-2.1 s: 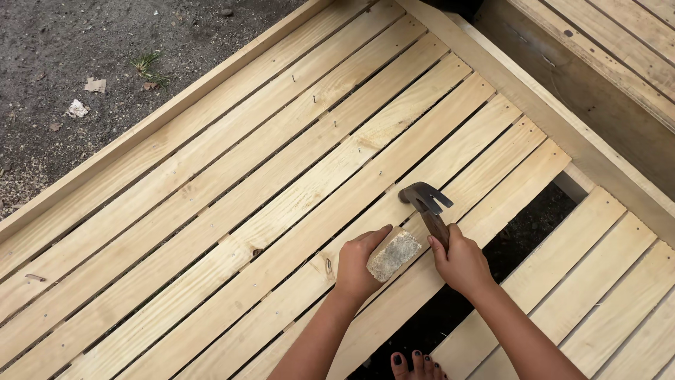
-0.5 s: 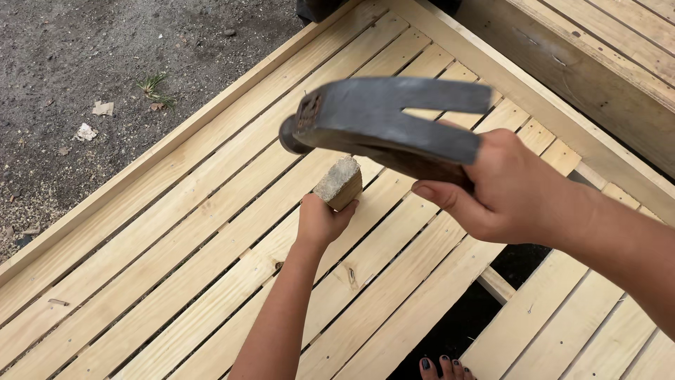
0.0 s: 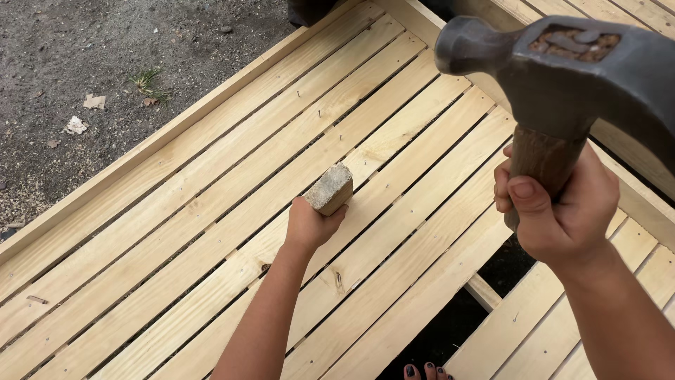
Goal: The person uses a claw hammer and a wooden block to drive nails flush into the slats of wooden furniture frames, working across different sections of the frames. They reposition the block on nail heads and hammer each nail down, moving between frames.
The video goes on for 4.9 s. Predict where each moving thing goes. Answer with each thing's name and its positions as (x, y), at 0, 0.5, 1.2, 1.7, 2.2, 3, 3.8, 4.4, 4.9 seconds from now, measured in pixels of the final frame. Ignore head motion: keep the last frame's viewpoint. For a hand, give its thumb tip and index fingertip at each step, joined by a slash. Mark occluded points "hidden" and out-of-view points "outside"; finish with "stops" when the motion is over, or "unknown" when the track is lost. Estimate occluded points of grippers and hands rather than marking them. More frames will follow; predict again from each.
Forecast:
claw hammer with wooden handle: (554, 127) (399, 146) (548, 127) (504, 136) (424, 190) (420, 199) (407, 128) (398, 164) (394, 165)
wooden block: (331, 192) (340, 187) (337, 197) (335, 198) (336, 191) (280, 150) (319, 149) (303, 158) (288, 145)
left hand: (344, 209)/(335, 197) (348, 207)/(338, 200) (349, 214)/(331, 220) (348, 215)/(330, 218) (348, 211)/(335, 209) (314, 164)/(301, 147) (321, 182)/(311, 180) (315, 186)/(304, 181) (306, 175)/(295, 163)
right hand: (517, 182)/(516, 161) (417, 209)/(428, 194) (502, 186)/(506, 157) (479, 186)/(482, 181) (417, 210)/(432, 214) (417, 214)/(429, 228) (408, 163)/(422, 172) (398, 181)/(413, 190) (400, 185)/(413, 197)

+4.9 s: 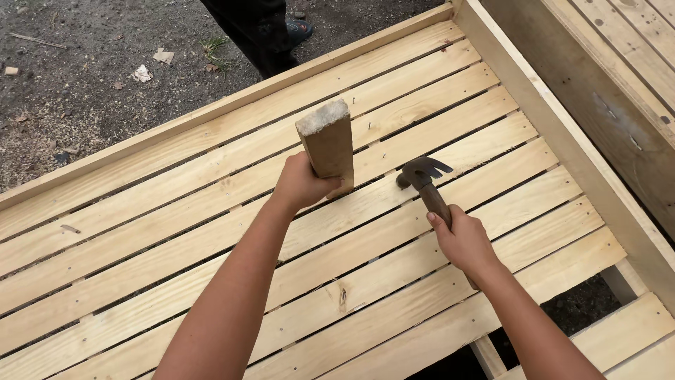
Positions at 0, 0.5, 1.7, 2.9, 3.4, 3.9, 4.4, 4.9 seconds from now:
claw hammer with wooden handle: (430, 195) (417, 215) (438, 238) (467, 132) (412, 171) (409, 185) (412, 190) (411, 197)
wooden block: (330, 148) (333, 124) (322, 119) (372, 158) (363, 165) (374, 158) (374, 157) (372, 148)
left hand: (340, 182)/(332, 166) (311, 166)/(304, 149) (340, 148)/(338, 136) (354, 177)/(353, 166) (351, 178)/(347, 169) (354, 176)/(350, 169) (354, 175)/(351, 163) (354, 169)/(372, 144)
right hand: (431, 218)/(441, 233) (415, 234)/(429, 239) (418, 250)/(420, 264) (447, 166)/(455, 188) (405, 190)/(428, 207) (404, 190)/(420, 195) (397, 188)/(416, 195) (399, 212)/(407, 228)

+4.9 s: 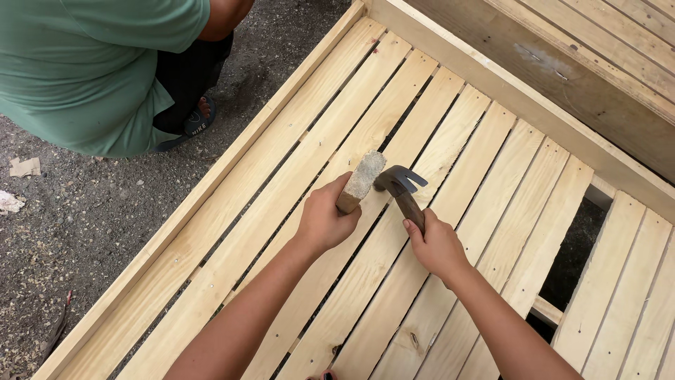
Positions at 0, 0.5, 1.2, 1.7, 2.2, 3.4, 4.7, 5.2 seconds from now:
claw hammer with wooden handle: (407, 203) (413, 203) (372, 137) (369, 118) (442, 104) (390, 178) (307, 141) (356, 138)
wooden block: (361, 182) (295, 202) (319, 163) (313, 156) (317, 154) (310, 164) (293, 153) (281, 136)
left hand: (354, 210)/(357, 176) (326, 194)/(325, 163) (325, 180)/(317, 174) (319, 180)/(310, 180) (322, 184)/(313, 181) (319, 184)/(311, 183) (289, 169)/(288, 160) (288, 164)/(281, 158)
right hand: (405, 223)/(417, 232) (409, 214)/(411, 230) (393, 171)/(409, 171) (399, 155)/(427, 162) (420, 150)/(429, 124) (388, 189)/(393, 205) (335, 163)/(359, 156) (369, 170)/(397, 182)

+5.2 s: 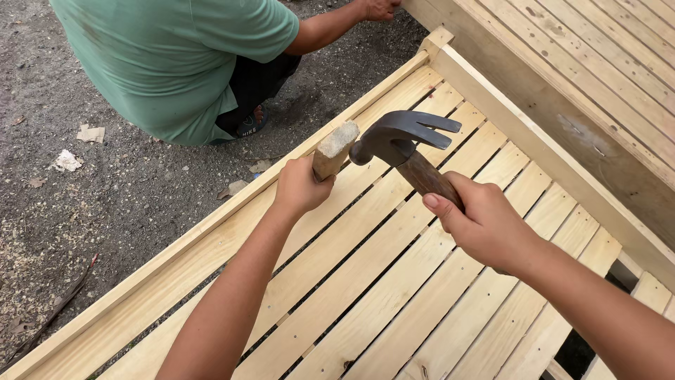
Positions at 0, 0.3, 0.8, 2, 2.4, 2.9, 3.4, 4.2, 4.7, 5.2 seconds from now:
claw hammer with wooden handle: (413, 167) (456, 123) (552, 76) (399, 176) (422, 220) (400, 198) (373, 162) (540, 301) outside (640, 272)
wooden block: (333, 152) (337, 155) (340, 156) (293, 108) (319, 236) (289, 250) (289, 251) (357, 228) (444, 199) (458, 281)
left hand: (334, 179)/(328, 172) (333, 183)/(325, 177) (333, 184)/(326, 176) (309, 152)/(298, 149) (299, 266)/(297, 261) (343, 228)/(321, 192) (353, 235)/(322, 192) (406, 247)/(413, 206) (463, 262)/(489, 240) (507, 306)/(514, 250)
right hand: (421, 196)/(442, 213) (440, 168)/(440, 163) (538, 115)/(535, 95) (398, 192)/(402, 210) (405, 234)/(413, 244) (393, 216)/(407, 222) (368, 180)/(384, 186) (533, 330)/(540, 334) outside (628, 293)/(624, 302)

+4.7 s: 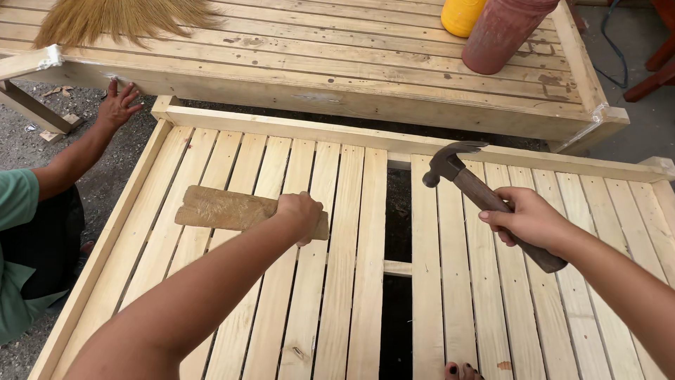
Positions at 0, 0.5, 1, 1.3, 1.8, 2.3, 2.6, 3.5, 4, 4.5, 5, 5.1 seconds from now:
claw hammer with wooden handle: (470, 185) (407, 160) (390, 183) (445, 162) (426, 170) (534, 194) (551, 269) (505, 181) (500, 188) (482, 182) (476, 190) (482, 188)
wooden block: (248, 212) (321, 252) (321, 253) (319, 252) (315, 244) (413, 205) (406, 229) (420, 218) (421, 218) (430, 217) stops
left hand: (296, 244)/(309, 213) (364, 245)/(343, 202) (365, 233)/(341, 204) (363, 231)/(339, 206) (358, 232)/(339, 202) (457, 222)/(451, 182) (448, 251)/(449, 215) (455, 222)/(443, 194) (435, 203)/(422, 179) (425, 208)/(419, 175) (426, 194)/(423, 176) (434, 183)/(431, 174)
right hand: (476, 215)/(485, 219) (409, 179)/(417, 185) (393, 200)/(404, 204) (443, 180)/(447, 189) (426, 184)/(434, 193) (514, 213)/(516, 210) (533, 279)/(535, 282) (508, 195)/(505, 211) (503, 202)/(502, 218) (486, 195)/(487, 212) (479, 202)/(479, 216) (486, 203)/(481, 218)

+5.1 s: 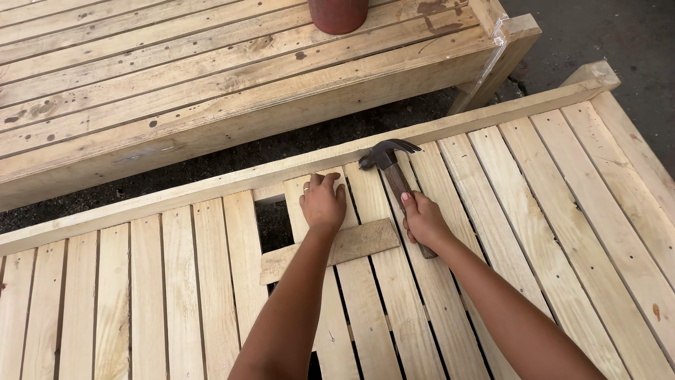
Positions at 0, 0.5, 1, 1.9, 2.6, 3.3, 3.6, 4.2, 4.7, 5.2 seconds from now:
claw hammer with wooden handle: (394, 177) (398, 179) (399, 179) (395, 175) (491, 250) (480, 331) (509, 316) (590, 306) (563, 365) (476, 331)
wooden block: (331, 250) (331, 250) (331, 250) (324, 258) (389, 194) (393, 267) (395, 272) (433, 263) stops
left hand: (340, 190)/(336, 179) (346, 176)/(343, 178) (339, 165)/(335, 166) (371, 231)/(339, 198) (393, 202)/(389, 161) (411, 278)/(382, 225) (415, 294)/(379, 230) (453, 280)/(419, 232) (456, 282)/(422, 235) (457, 273)/(419, 222)
right hand: (403, 196)/(406, 213) (406, 195)/(407, 215) (407, 195)/(405, 215) (394, 201)/(408, 203) (498, 279)/(505, 297) (485, 358)/(500, 364) (513, 356)/(520, 367) (578, 379)/(558, 364) outside/(530, 369) (480, 357)/(495, 361)

